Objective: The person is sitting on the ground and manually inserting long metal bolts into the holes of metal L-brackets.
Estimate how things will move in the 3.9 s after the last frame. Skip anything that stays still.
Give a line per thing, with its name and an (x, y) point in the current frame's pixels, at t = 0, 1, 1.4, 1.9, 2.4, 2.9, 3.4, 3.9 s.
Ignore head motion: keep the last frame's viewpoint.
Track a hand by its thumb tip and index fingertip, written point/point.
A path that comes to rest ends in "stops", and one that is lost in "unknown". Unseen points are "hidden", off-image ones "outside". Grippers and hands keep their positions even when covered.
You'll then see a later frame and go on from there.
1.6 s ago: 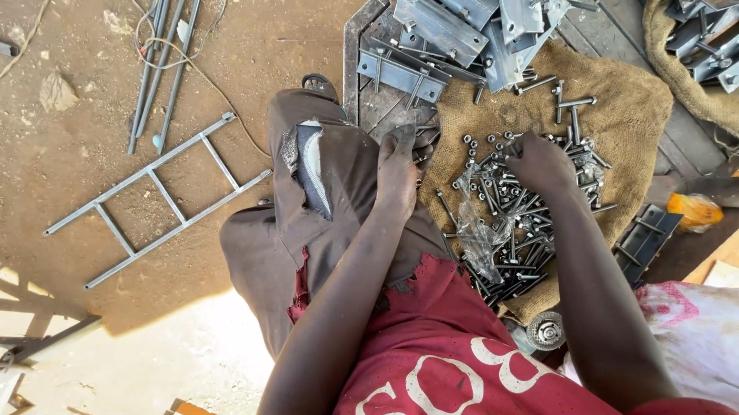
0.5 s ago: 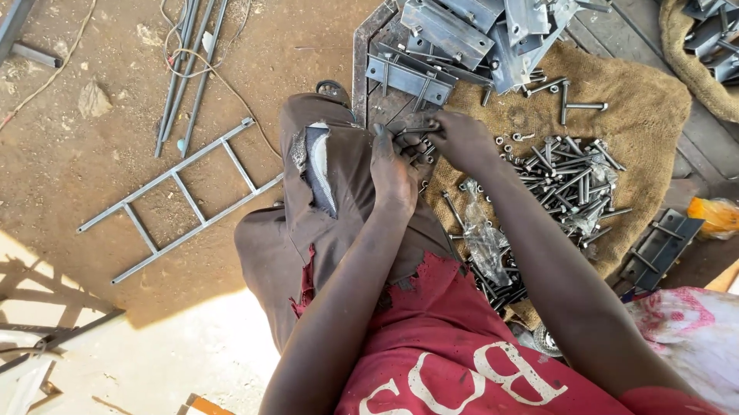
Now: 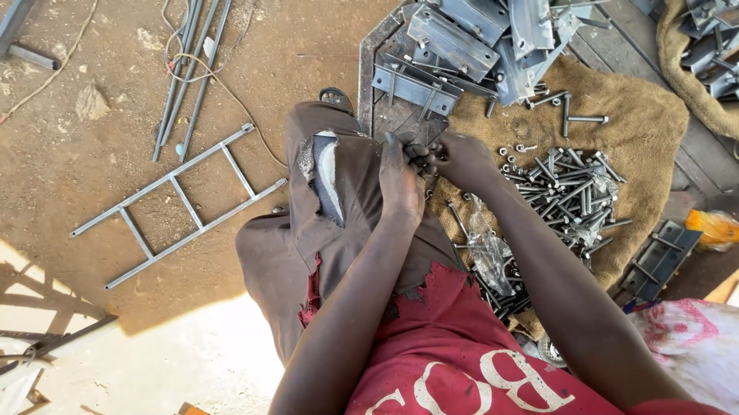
handful of bolts and nuts: (436, 151) (461, 146) (463, 154) (523, 148) (512, 162) (511, 161) (524, 158) (714, 50)
left hand: (384, 136)/(408, 141) (431, 135)/(425, 151) (437, 135)/(431, 150) (461, 146)/(454, 145) (470, 156)/(467, 161) (468, 160)/(466, 164) (464, 164)/(464, 167) (475, 163)/(479, 166)
right hand: (432, 160)/(440, 150) (454, 155)/(462, 155) (454, 167)/(457, 160) (519, 148)/(520, 162) (506, 171)/(519, 168) (508, 168)/(521, 169) (518, 160)/(534, 163) (693, 48)/(709, 61)

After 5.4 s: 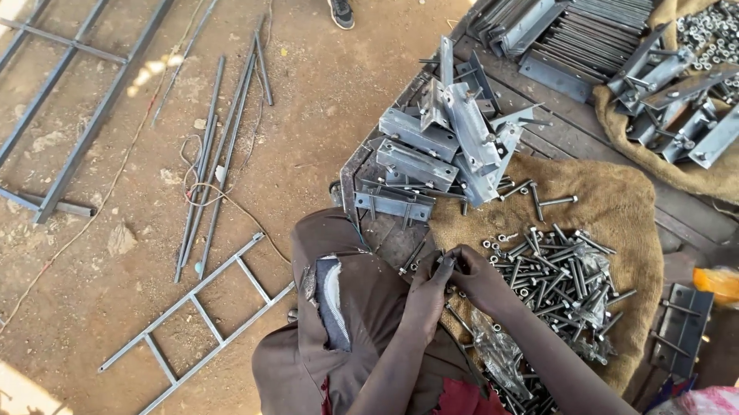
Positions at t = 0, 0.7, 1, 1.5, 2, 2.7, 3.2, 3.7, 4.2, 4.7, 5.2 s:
long hex bolt: (558, 201) (558, 201) (558, 201) (558, 201) (558, 201) (541, 192) hidden hidden hidden (551, 192) hidden
left hand: (453, 256)/(440, 251) (447, 258)/(448, 255) (462, 263)/(454, 261) (458, 268)/(453, 266) (449, 270)/(449, 273) (450, 281)/(453, 286) (450, 281)/(453, 285) (452, 282)/(455, 286) (452, 283)/(455, 288) (461, 287)/(465, 287) (470, 283)/(471, 288)
right hand: (442, 270)/(442, 262) (454, 265)/(459, 262) (451, 272)/(454, 269) (459, 264)/(460, 259) (576, 175)/(573, 174) (521, 200)/(531, 189) (518, 197)/(531, 188) (520, 197)/(531, 188) (512, 197)/(527, 184) (546, 98)/(557, 74) (513, 169)/(539, 143)

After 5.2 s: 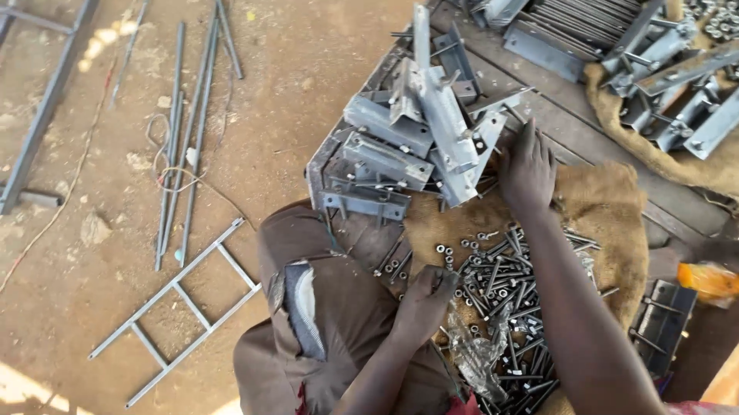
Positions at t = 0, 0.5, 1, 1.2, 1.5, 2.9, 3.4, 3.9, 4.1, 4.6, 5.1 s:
steel angle bracket with bolt: (448, 119) (443, 93) (454, 150) (479, 157) (503, 161) hidden hidden hidden hidden hidden hidden
left hand: (453, 281)/(454, 285) (443, 277)/(441, 279) (435, 281)/(436, 281) (437, 286)/(437, 287) (439, 285)/(439, 286) (443, 282)/(445, 282) (338, 262)/(367, 266) (310, 264)/(342, 256) (309, 262)/(343, 255) (311, 262)/(344, 257) (312, 268)/(350, 261)
right hand: (504, 153)/(533, 123) (441, 127)/(483, 84) (453, 168)/(478, 131) (488, 150)/(504, 132) (532, 151)/(509, 144) (431, 249)/(437, 229) (404, 264)/(391, 251) (414, 269)/(413, 253) (429, 247)/(438, 242) (388, 269)/(389, 262) (409, 273)/(405, 271)

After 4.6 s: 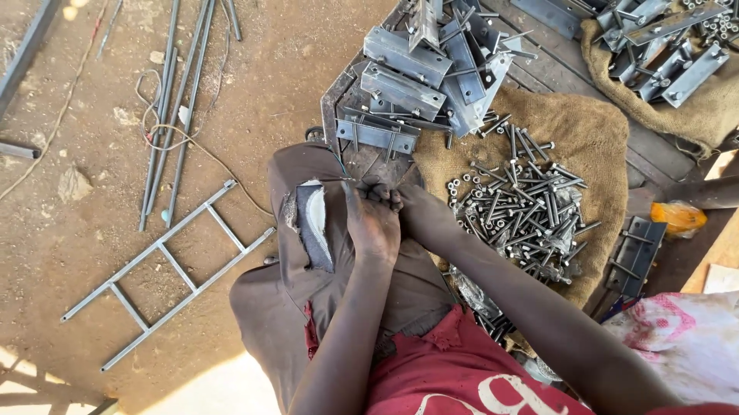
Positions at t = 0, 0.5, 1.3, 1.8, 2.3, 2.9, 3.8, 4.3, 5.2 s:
right hand: (404, 204)/(404, 199) (418, 218)/(414, 215) (430, 173)/(430, 163) (409, 219)/(409, 215) (423, 230)/(417, 212) (426, 229)/(424, 221) (447, 184)/(429, 157) (450, 164)/(434, 163) (487, 164)/(508, 155)

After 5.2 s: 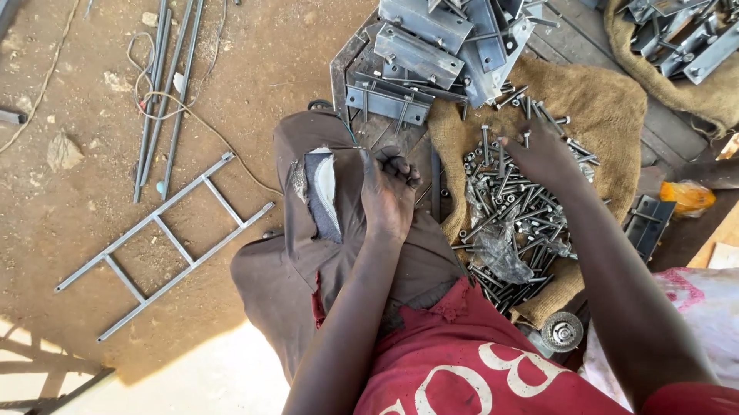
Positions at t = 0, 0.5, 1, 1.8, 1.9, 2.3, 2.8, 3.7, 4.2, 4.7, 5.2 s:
stack of steel angle brackets: hidden hidden hidden hidden hidden outside outside outside (546, 5) (542, 21) (579, 13)
dark steel angle bracket: (435, 182) (435, 182) (445, 185) (595, 46) (589, 13) outside outside stops
left hand: (358, 154)/(393, 152) (356, 156)/(391, 155) (358, 156)/(392, 155) (474, 181)/(454, 176) (474, 183)/(456, 176) (480, 186)/(457, 181) (482, 188)/(463, 186) (479, 188)/(464, 187) (474, 189)/(459, 189) (476, 188)/(460, 188) (472, 193)/(456, 196)
right hand: (500, 141)/(521, 132) (451, 189)/(449, 178) (444, 191)/(447, 182) (551, 79)/(546, 81) (562, 51)/(563, 39) (577, 5)/outside (557, 9)/outside outside/(592, 5) (543, 13)/(583, 6) (553, 15)/(570, 14) (541, 21)/(547, 25)

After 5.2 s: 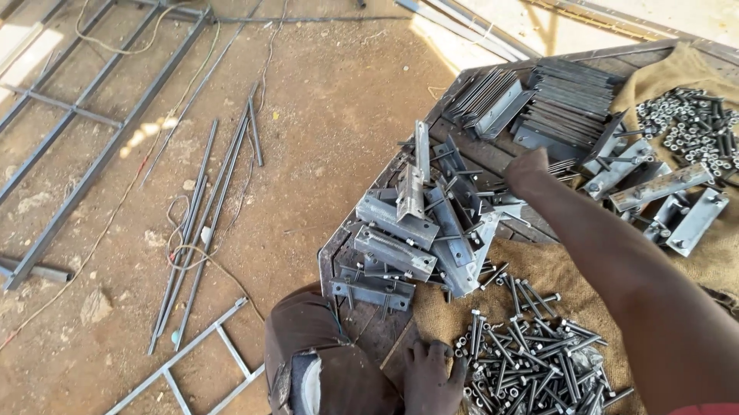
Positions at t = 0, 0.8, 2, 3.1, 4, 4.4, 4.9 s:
stack of steel angle brackets: (552, 175) (535, 182) (556, 201) (359, 329) (382, 362) (389, 335) (385, 344)
left hand: (461, 360)/(447, 359) (461, 362)/(446, 359) (422, 321)/(410, 311) (394, 335)/(370, 318) (341, 339)/(350, 319) (348, 336)/(358, 318) (346, 345)/(366, 341)
right hand: (517, 179)/(525, 181) (640, 74)/(693, 27) (556, 208)/(564, 201) (402, 369)/(400, 350) (416, 350)/(426, 342) (402, 351)/(419, 333) (407, 366)/(427, 350)

